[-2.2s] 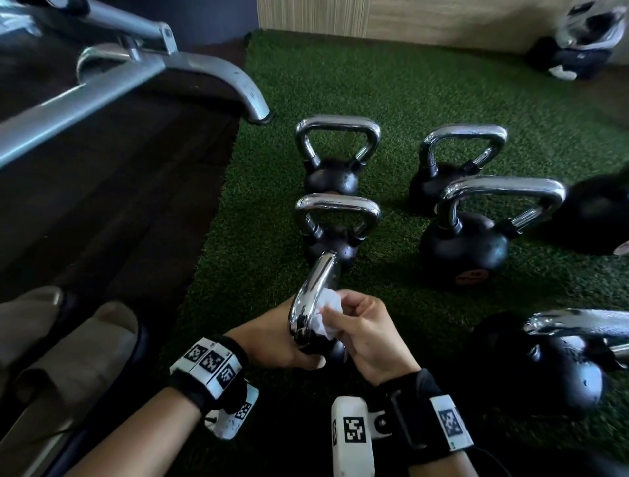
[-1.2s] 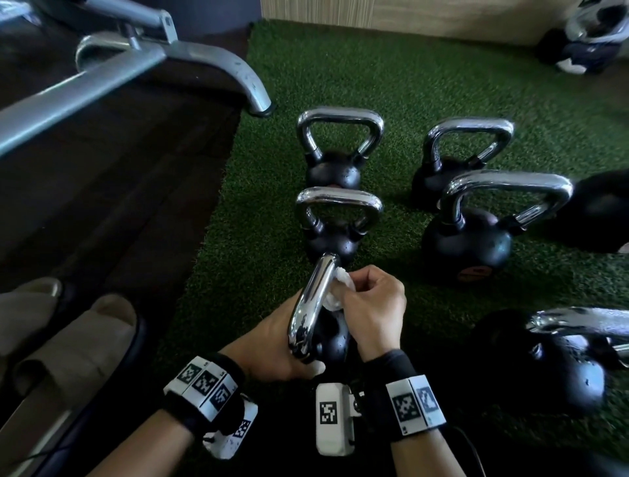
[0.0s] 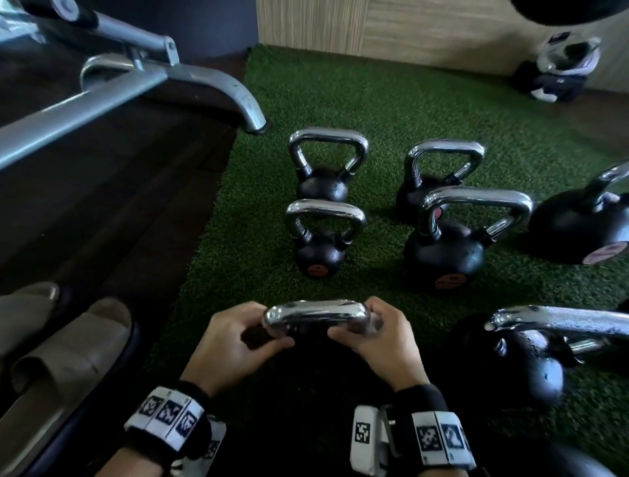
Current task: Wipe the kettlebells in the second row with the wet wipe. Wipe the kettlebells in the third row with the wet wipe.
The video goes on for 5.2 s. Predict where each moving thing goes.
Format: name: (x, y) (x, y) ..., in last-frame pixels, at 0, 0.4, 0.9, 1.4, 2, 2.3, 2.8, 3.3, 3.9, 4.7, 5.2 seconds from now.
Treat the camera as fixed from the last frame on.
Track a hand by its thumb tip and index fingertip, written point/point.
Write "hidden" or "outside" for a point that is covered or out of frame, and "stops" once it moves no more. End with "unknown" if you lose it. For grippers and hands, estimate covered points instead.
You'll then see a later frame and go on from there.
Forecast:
white wet wipe: (374, 322) (364, 342) (380, 280) (361, 220) (339, 205) (329, 203) (354, 216) (356, 247) (341, 203) (333, 197) (300, 203)
black kettlebell with chrome handle: (322, 239) (322, 239) (322, 239) (323, 231) (319, 230) (317, 236) (321, 238) (323, 236) (322, 201) (333, 241) (328, 240)
left hand: (294, 345)/(286, 329) (289, 331)/(283, 320) (264, 278)/(277, 256) (321, 256)/(317, 238) (326, 254)/(321, 236) (327, 252)/(318, 243) (327, 249)/(316, 242) (324, 253)/(320, 234) (313, 192)/(322, 161) (340, 201)/(343, 197) (297, 200)/(299, 188)
right hand: (329, 334)/(359, 329) (329, 345)/(359, 342) (380, 295)/(373, 265) (353, 227)/(360, 211) (349, 203)/(338, 189) (343, 205)/(325, 203) (368, 222)/(359, 209) (353, 247)/(352, 243) (348, 198)/(355, 198) (347, 250)/(352, 235) (332, 249)/(342, 243)

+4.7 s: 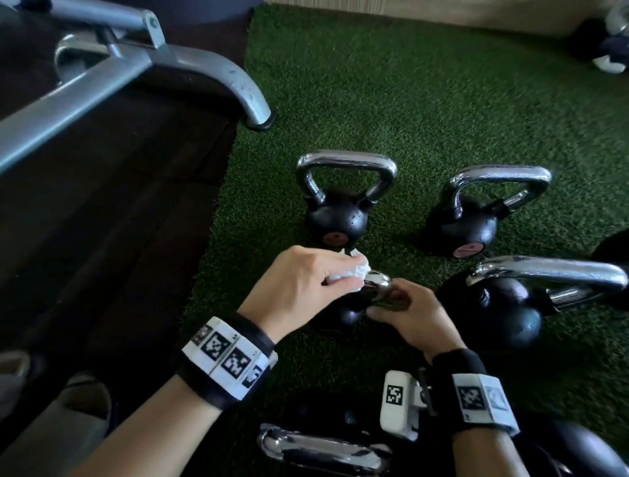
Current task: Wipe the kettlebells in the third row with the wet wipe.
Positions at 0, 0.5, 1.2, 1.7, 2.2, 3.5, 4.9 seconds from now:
white wet wipe: (352, 269) (308, 269) (295, 289) (304, 289) (327, 266) (329, 313) (334, 260)
black kettlebell with chrome handle: (349, 300) (343, 295) (344, 294) (343, 294) (342, 295) (348, 297) (329, 302)
left hand: (362, 278)/(364, 268) (305, 266)/(308, 247) (286, 284)/(296, 278) (301, 288)/(303, 278) (326, 266)/(330, 256) (326, 312)/(322, 306) (325, 254)/(328, 257)
right hand: (366, 312)/(373, 293) (348, 308)/(361, 299) (350, 308)/(361, 304) (354, 323)/(367, 312) (344, 304)/(347, 285) (339, 305)/(344, 287) (335, 269)/(336, 240)

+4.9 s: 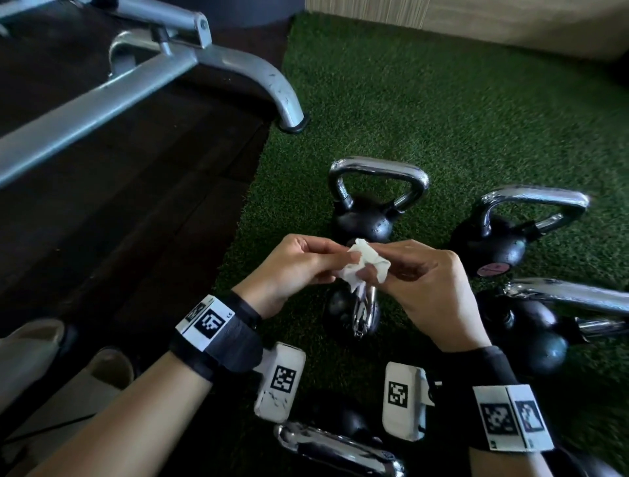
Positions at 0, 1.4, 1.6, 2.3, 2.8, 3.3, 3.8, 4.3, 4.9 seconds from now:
white wet wipe: (364, 264) (388, 253) (391, 248) (368, 289) (359, 297) (353, 312) (366, 282) (362, 285) (378, 273)
black kettlebell with chrome handle: (355, 305) (358, 293) (360, 293) (353, 282) (350, 286) (351, 290) (350, 292) (350, 295) (355, 296)
left hand: (356, 257)/(357, 261) (368, 331)/(357, 270) (368, 332)/(357, 273) (368, 322)/(369, 288) (354, 331)/(364, 305) (354, 328)/(357, 315) (354, 334)/(382, 282) (349, 335)/(357, 274) (352, 342)/(357, 272)
right hand: (364, 272)/(367, 245) (376, 254)/(377, 243) (380, 250)/(379, 239) (361, 290)/(364, 282) (353, 296)/(350, 283) (348, 302)/(341, 300) (356, 291)/(351, 281) (350, 289)/(364, 284) (373, 266)/(381, 274)

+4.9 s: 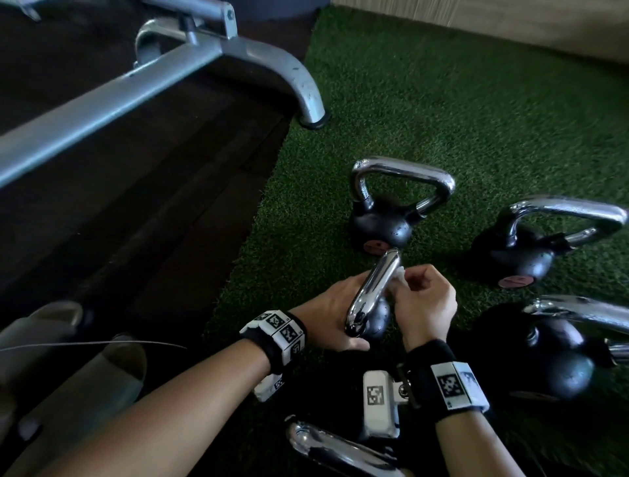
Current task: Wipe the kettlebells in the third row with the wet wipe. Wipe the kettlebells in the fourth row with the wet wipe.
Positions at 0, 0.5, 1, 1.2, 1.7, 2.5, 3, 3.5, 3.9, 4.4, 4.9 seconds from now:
white wet wipe: (397, 278) (395, 291) (404, 275) (418, 288) (433, 314) (471, 156) (448, 164) (421, 167) (451, 175) (451, 199) (441, 218)
left hand: (366, 347)/(375, 276) (371, 347)/(376, 276) (375, 343)/(359, 282) (364, 334)/(361, 284) (350, 311)/(351, 296) (355, 218)/(343, 200) (372, 224)/(357, 210) (394, 217)/(375, 212) (394, 218)/(366, 206) (391, 215)/(370, 205) (370, 217)/(353, 225)
right hand: (392, 271)/(401, 280) (384, 284)/(397, 289) (376, 286)/(379, 262) (387, 295)/(398, 280) (403, 322)/(414, 301) (456, 176)/(459, 149) (443, 164)/(449, 152) (429, 172)/(419, 168) (459, 174)/(451, 174) (459, 200)/(445, 202) (438, 215)/(440, 217)

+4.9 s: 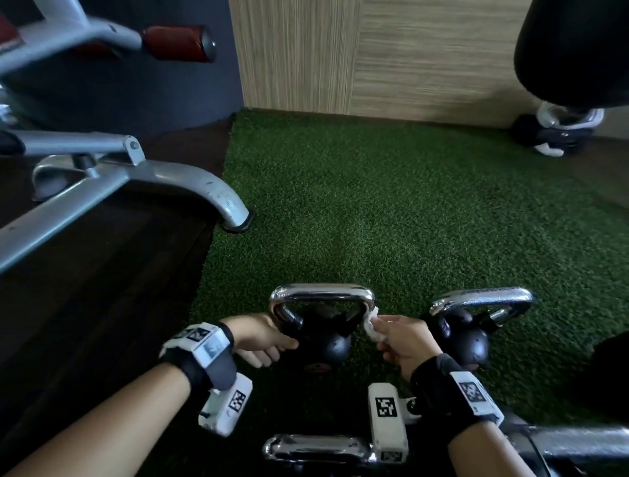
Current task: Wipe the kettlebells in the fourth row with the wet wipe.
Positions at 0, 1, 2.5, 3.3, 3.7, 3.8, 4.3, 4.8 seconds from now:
white wet wipe: (372, 325) (318, 279) (270, 313) (290, 282) (306, 285) (307, 285) (307, 269) (315, 295)
black kettlebell with chrome handle: (321, 327) (320, 328) (321, 325) (315, 319) (317, 317) (316, 317) (315, 314) (318, 318)
left hand: (300, 342)/(287, 348) (314, 282)/(320, 265) (269, 319)/(279, 316) (300, 286)/(291, 301) (304, 292)/(301, 305) (304, 292)/(302, 301) (312, 273)/(314, 275) (311, 298)/(310, 297)
right hand: (369, 322)/(371, 323) (353, 314)/(359, 301) (334, 335)/(343, 317) (355, 365)/(349, 354) (319, 335)/(324, 313) (312, 335)/(320, 310) (317, 338)/(321, 312) (321, 337)/(318, 316)

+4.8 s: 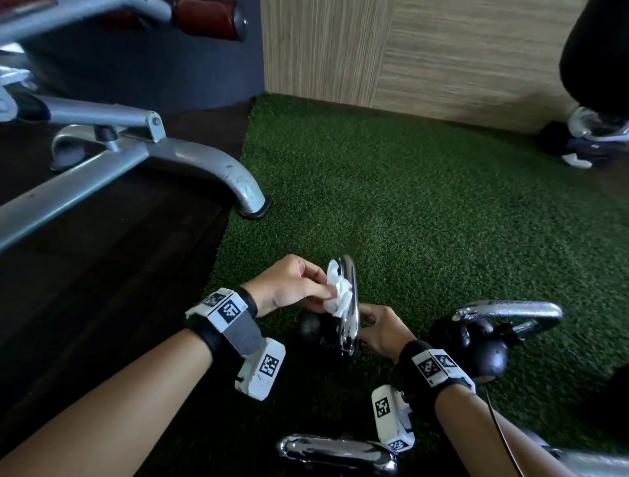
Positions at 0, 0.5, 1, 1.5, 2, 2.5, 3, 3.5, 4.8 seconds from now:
white wet wipe: (337, 291) (336, 332) (332, 355) (313, 299) (327, 276) (367, 281) (350, 297) (356, 283) (333, 284)
left hand: (332, 294)/(332, 293) (333, 335)/(333, 328) (329, 353)/(335, 345) (306, 300)/(312, 292) (319, 281)/(323, 273) (358, 379)/(330, 298) (345, 360)/(337, 290) (344, 351)/(331, 284) (345, 345)/(345, 293)
right hand: (338, 333)/(334, 312) (337, 335)/(337, 311) (333, 333)/(342, 313) (362, 285)/(360, 273) (330, 292)/(330, 269) (364, 285)/(364, 272) (344, 298)/(349, 288) (346, 290)/(350, 287) (338, 296)/(336, 283)

